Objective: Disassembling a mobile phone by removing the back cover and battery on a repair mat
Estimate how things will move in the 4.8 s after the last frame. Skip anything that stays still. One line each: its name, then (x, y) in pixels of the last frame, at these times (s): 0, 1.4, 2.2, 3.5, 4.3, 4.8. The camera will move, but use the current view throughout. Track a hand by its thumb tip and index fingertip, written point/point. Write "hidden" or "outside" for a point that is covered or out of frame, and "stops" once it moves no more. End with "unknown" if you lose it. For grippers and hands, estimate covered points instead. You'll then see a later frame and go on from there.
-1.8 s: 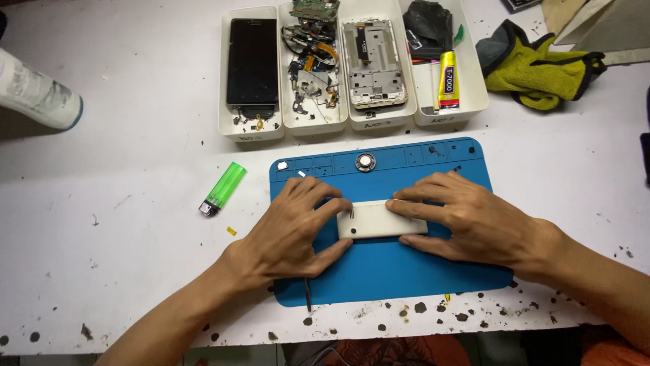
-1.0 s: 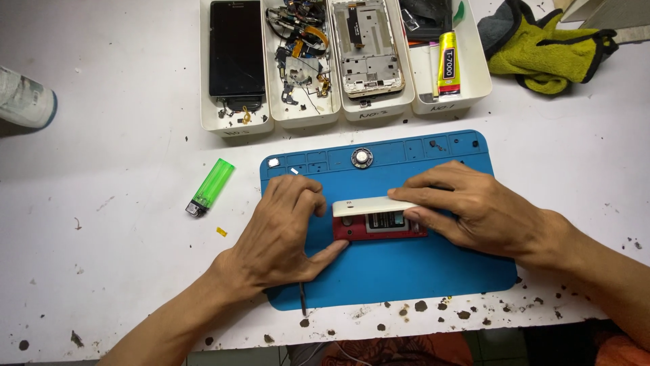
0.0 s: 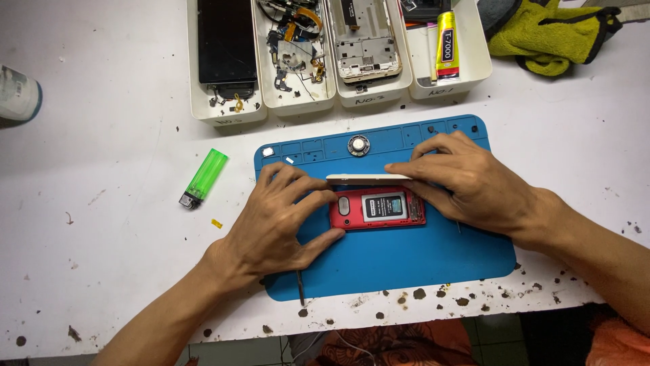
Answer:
white phone back cover: (371, 179) (402, 147) (395, 159) (353, 209) (241, 202) (245, 207)
metal pry tool: (301, 286) (301, 286) (301, 286) (301, 286) (283, 246) (295, 260)
left hand: (345, 235)/(335, 195) (332, 217)/(324, 187) (319, 191)/(313, 185) (324, 204)/(316, 179) (212, 189)/(230, 153) (225, 193)/(232, 158)
right hand: (409, 191)/(390, 164) (430, 183)/(428, 161) (420, 217)/(416, 174) (374, 270)/(371, 226) (298, 239)/(320, 247) (295, 263)/(306, 254)

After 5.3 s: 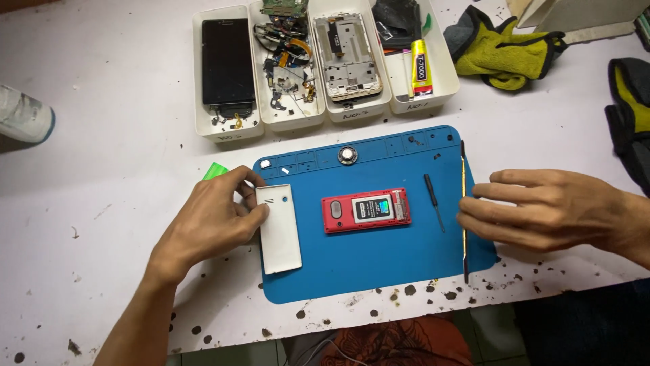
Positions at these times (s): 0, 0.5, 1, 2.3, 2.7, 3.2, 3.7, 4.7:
metal pry tool: (464, 211) (499, 202) (495, 201) (484, 162) stops
phone battery with black label: (373, 208) (373, 208) (373, 208) (375, 208) (373, 203) (374, 203) (371, 206) (365, 219)
left hand: (263, 208)/(264, 196) (270, 206)/(259, 194) (267, 208)/(265, 196) (344, 237)/(335, 193) (343, 233)/(332, 194) (341, 231)/(334, 191) (331, 215)/(331, 188) (353, 239)/(342, 190)
right hand: (487, 229)/(462, 220) (517, 220)/(494, 213) (520, 225)/(493, 214) (391, 233)/(374, 183) (390, 228)/(379, 182) (388, 226)/(380, 179) (405, 246)/(384, 197) (397, 263)/(378, 244)

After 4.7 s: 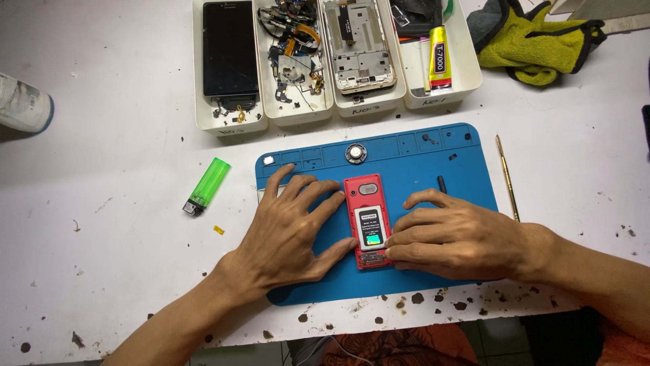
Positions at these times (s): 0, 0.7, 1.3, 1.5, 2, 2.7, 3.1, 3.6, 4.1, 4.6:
left hand: (358, 246)/(347, 194) (362, 265)/(347, 193) (303, 211)/(295, 172) (276, 212)/(265, 159) (272, 213)/(268, 159) (271, 222)/(267, 181) (257, 212)/(261, 181) (266, 223)/(259, 191) (268, 225)/(260, 193) (276, 181)/(268, 176)
right hand: (403, 272)/(384, 253) (395, 269)/(381, 223) (461, 188)/(450, 144) (480, 197)/(464, 127) (481, 200)/(460, 128) (480, 211)/(460, 160) (476, 207)/(454, 159) (474, 209)/(450, 158) (473, 208)/(450, 157) (477, 158)/(471, 137)

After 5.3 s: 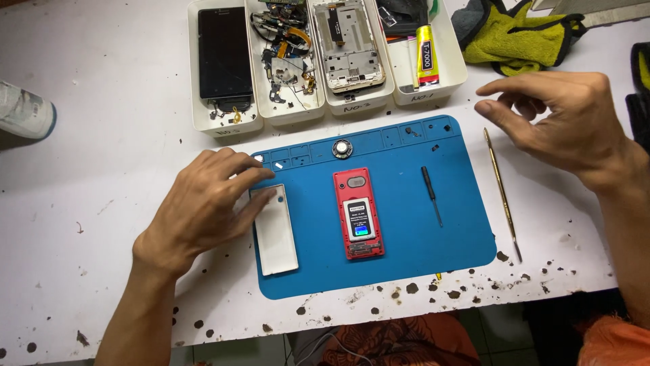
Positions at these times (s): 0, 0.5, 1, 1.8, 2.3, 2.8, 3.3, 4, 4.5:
metal pry tool: (503, 195) (503, 195) (503, 195) (503, 195) (501, 196) (504, 165) (480, 110) (451, 120) (434, 115)
left hand: (274, 194)/(270, 176) (269, 169)/(265, 172) (319, 207)/(313, 185) (355, 255)/(352, 222) (341, 242)/(351, 223) (324, 213)/(326, 205) (314, 198)/(314, 193) (342, 239)/(342, 212) (340, 238)/(342, 215)
right hand: (478, 107)/(484, 94) (476, 101)/(483, 99) (458, 146)/(459, 133) (483, 194)/(526, 201) (482, 192)/(519, 204) (496, 155)/(503, 176) (481, 106)/(470, 116) (432, 149)/(427, 121) (415, 138)/(416, 116)

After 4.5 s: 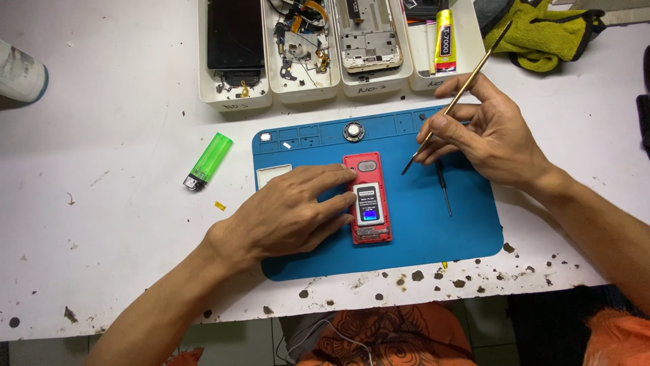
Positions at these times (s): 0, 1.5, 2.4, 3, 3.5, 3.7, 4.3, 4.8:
metal pry tool: (457, 98) (404, 101) (398, 105) (386, 103) stops
left hand: (351, 221)/(354, 197) (347, 213)/(357, 195) (354, 238)/(353, 197) (364, 247)/(358, 194) (364, 246)/(358, 193) (366, 245)/(358, 191) (365, 244)/(361, 175) (365, 244)/(362, 173)
right hand: (434, 122)/(436, 100) (380, 133)/(379, 110) (375, 142)/(371, 117) (367, 142)/(364, 138) (366, 135)/(366, 137) stops

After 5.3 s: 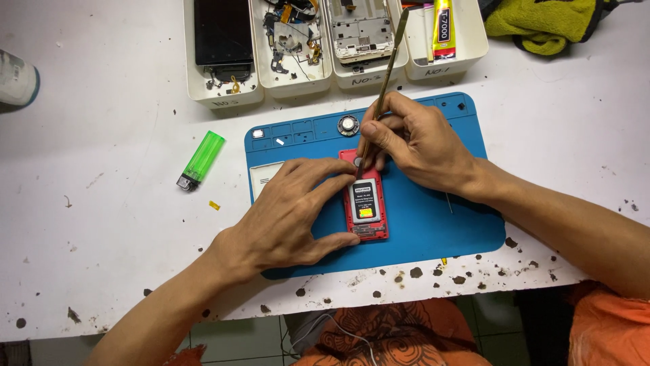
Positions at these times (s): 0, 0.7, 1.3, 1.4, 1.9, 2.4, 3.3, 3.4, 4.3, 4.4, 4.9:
metal pry tool: (383, 94) (503, 123) (523, 161) (523, 162) (521, 162) (518, 162) (515, 155) stops
right hand: (362, 128)/(363, 130) (494, 161)/(497, 120) (515, 175)/(527, 156) (517, 174)/(529, 157) (515, 170)/(528, 160) (514, 174)/(523, 166) (374, 247)/(365, 172) stops

